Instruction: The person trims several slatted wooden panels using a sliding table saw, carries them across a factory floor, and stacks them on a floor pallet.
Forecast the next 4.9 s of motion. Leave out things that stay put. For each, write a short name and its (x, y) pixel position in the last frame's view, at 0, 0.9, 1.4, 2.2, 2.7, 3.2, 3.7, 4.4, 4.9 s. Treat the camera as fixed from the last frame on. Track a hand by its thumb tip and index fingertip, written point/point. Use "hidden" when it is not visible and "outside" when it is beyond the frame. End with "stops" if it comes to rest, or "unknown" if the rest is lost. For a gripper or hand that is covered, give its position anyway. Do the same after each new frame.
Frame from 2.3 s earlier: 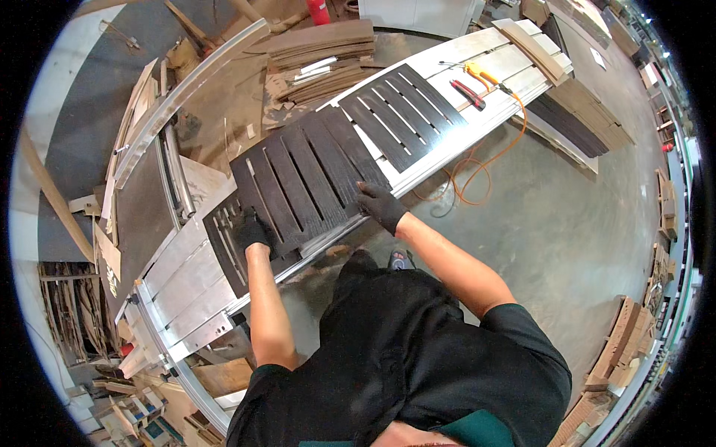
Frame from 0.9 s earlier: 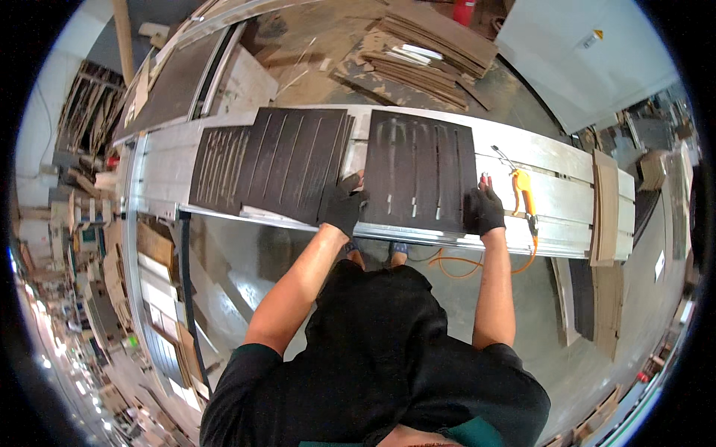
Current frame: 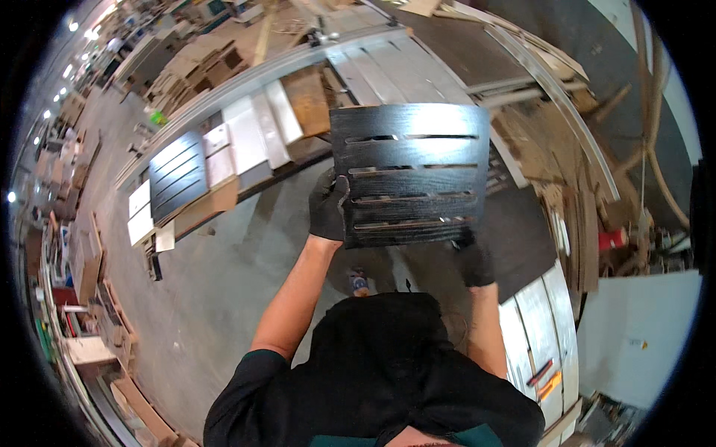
dark slatted wooden panel: (411, 174) (408, 83) (409, 68) (397, 69) (397, 69) stops
aluminium sliding saw table with crosscut fence: (447, 95) (447, 95) (448, 113) (436, 114) (437, 113) (436, 114) (437, 111) (435, 113) (433, 115)
left hand: (342, 177)/(350, 167) (348, 86)/(346, 79) (382, 56)/(375, 37) (373, 57)/(359, 32) (366, 51)/(359, 32) (370, 55)/(354, 32) (371, 50)/(354, 31) (366, 50)/(351, 34) (365, 53)/(349, 35)
right hand: (458, 238)/(461, 218) (429, 103)/(426, 105) (406, 99)/(415, 85) (401, 78)/(400, 72) (401, 75)/(401, 72) stops

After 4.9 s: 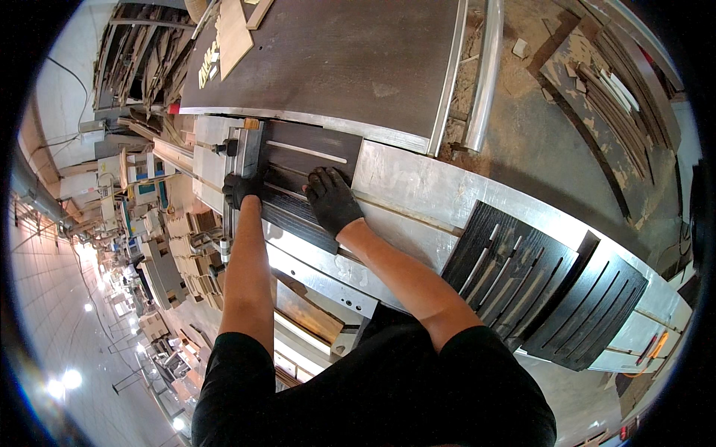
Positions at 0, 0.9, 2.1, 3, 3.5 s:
aluminium sliding saw table with crosscut fence: (408, 215) (408, 209) (413, 204) (422, 206) (426, 199)
left hand: (264, 171)/(231, 178) (264, 167)/(232, 176) (260, 169)/(236, 177) (273, 161)/(235, 171) (273, 158)/(234, 169)

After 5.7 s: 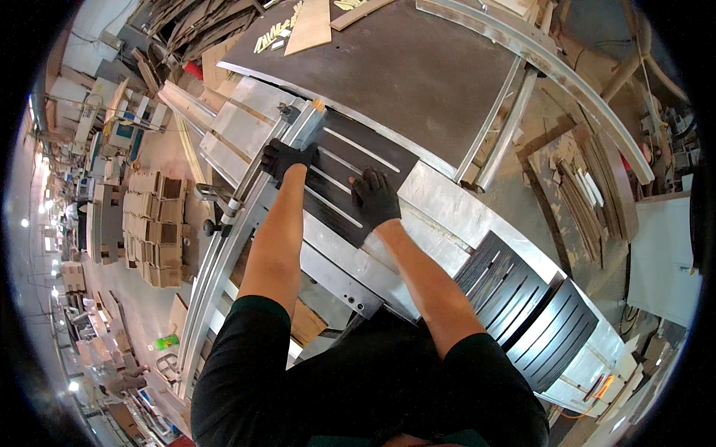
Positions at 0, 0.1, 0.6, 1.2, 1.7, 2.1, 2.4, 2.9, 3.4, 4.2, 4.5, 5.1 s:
aluminium sliding saw table with crosscut fence: (434, 235) (433, 234) (429, 234) (427, 233) (429, 233) (428, 233) (428, 233) (428, 233) (415, 235) (413, 234) (417, 235) (420, 235)
left hand: (314, 149)/(271, 142) (312, 148)/(268, 143) (309, 149)/(266, 145) (310, 148)/(265, 144) (312, 149)/(269, 144) (312, 149)/(269, 145) (309, 148)/(267, 144) (310, 147)/(265, 143) (299, 152)/(258, 144) (300, 149)/(259, 142) stops

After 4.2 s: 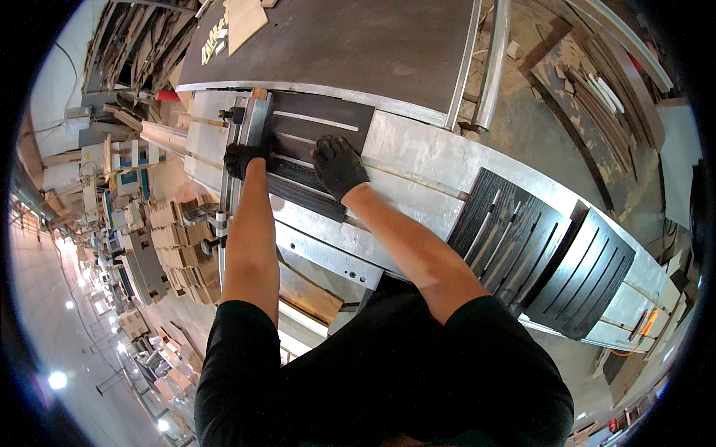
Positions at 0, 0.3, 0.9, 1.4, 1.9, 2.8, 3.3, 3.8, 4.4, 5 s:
aluminium sliding saw table with crosscut fence: (414, 184) (411, 188) (408, 192) (400, 196) (395, 201) (376, 216) (353, 226) (330, 229) (320, 239) (401, 301)
left hand: (269, 138)/(230, 147) (267, 136)/(228, 148) (269, 134)/(228, 148) (275, 128)/(231, 143) (275, 130)/(230, 143) (272, 130)/(231, 146) (275, 129)/(236, 144) (277, 131)/(237, 143) (279, 139)/(246, 149) (332, 210)/(309, 206)
right hand: (318, 163)/(318, 152) (319, 163)/(318, 150) (320, 161)/(318, 151) (321, 162)/(319, 150) (322, 162)/(317, 149) (322, 162)/(318, 150) (326, 160)/(321, 151) (324, 161)/(322, 152) (329, 155)/(330, 143) (372, 133)/(385, 100)

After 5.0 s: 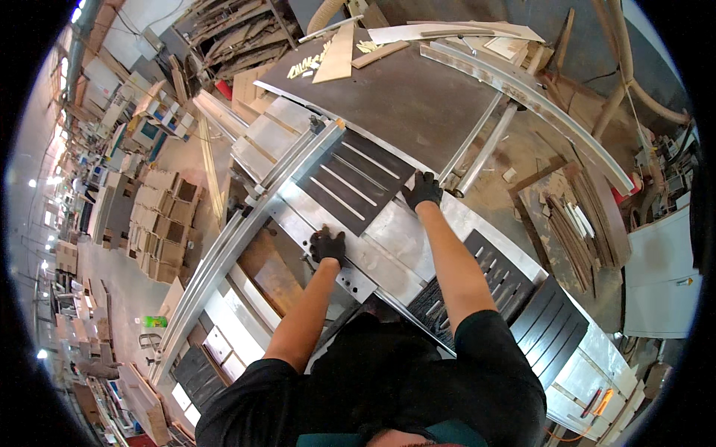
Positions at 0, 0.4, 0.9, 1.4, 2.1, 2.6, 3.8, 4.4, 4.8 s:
dark slatted wooden panel: (355, 180) (347, 172) (383, 224) (441, 333) (514, 399) (524, 351) (356, 213) (345, 205) (345, 206)
left hand: (346, 234)/(327, 225) (347, 224)/(345, 213) (336, 255)/(340, 243) (366, 312)/(379, 293) (455, 360)/(459, 355) (461, 377)/(467, 372) (329, 269)/(317, 263) (330, 247)/(308, 232) (331, 248)/(309, 234)
right hand: (405, 188)/(422, 170) (393, 162)/(408, 158) (448, 272)/(445, 257) (511, 381)/(517, 360) (546, 441)/(551, 428) (503, 431)/(512, 417) (403, 205)/(414, 189) (371, 235)/(399, 216) (373, 236)/(397, 214)

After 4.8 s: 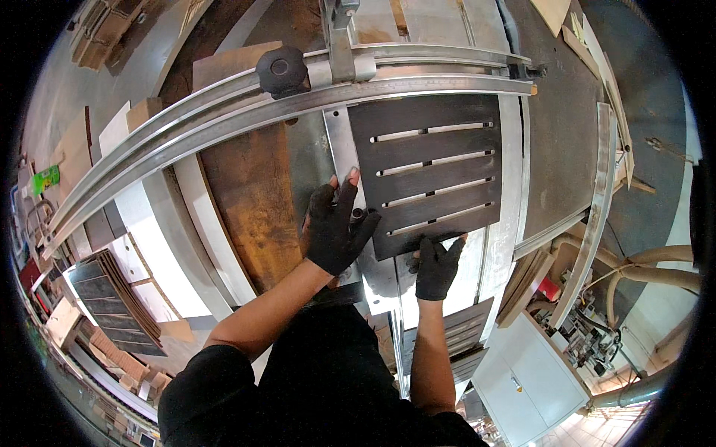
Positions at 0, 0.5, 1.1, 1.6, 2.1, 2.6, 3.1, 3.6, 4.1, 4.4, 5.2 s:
dark slatted wooden panel: (428, 173) (427, 170) (429, 164) (421, 148) (426, 225) (430, 340) (436, 329) (442, 348) (433, 321) (441, 327) (437, 330)
left hand: (370, 217)/(354, 175) (371, 220)/(353, 178) (383, 222)/(357, 177) (380, 245)/(364, 209) (369, 274)/(383, 257) (459, 355)/(463, 341) (467, 345)/(464, 338) (434, 381)/(431, 375) (395, 368)/(390, 363) (350, 295)/(354, 303) (371, 224)/(373, 231)
right hand: (430, 242)/(465, 233) (428, 243)/(466, 234) (432, 238)/(464, 227) (478, 218)/(491, 208) (428, 348)/(436, 339) (403, 399)/(411, 391) (419, 391)/(423, 382) (467, 391)/(468, 386) (474, 359)/(483, 353) (460, 363)/(469, 361) (394, 412)/(397, 411)

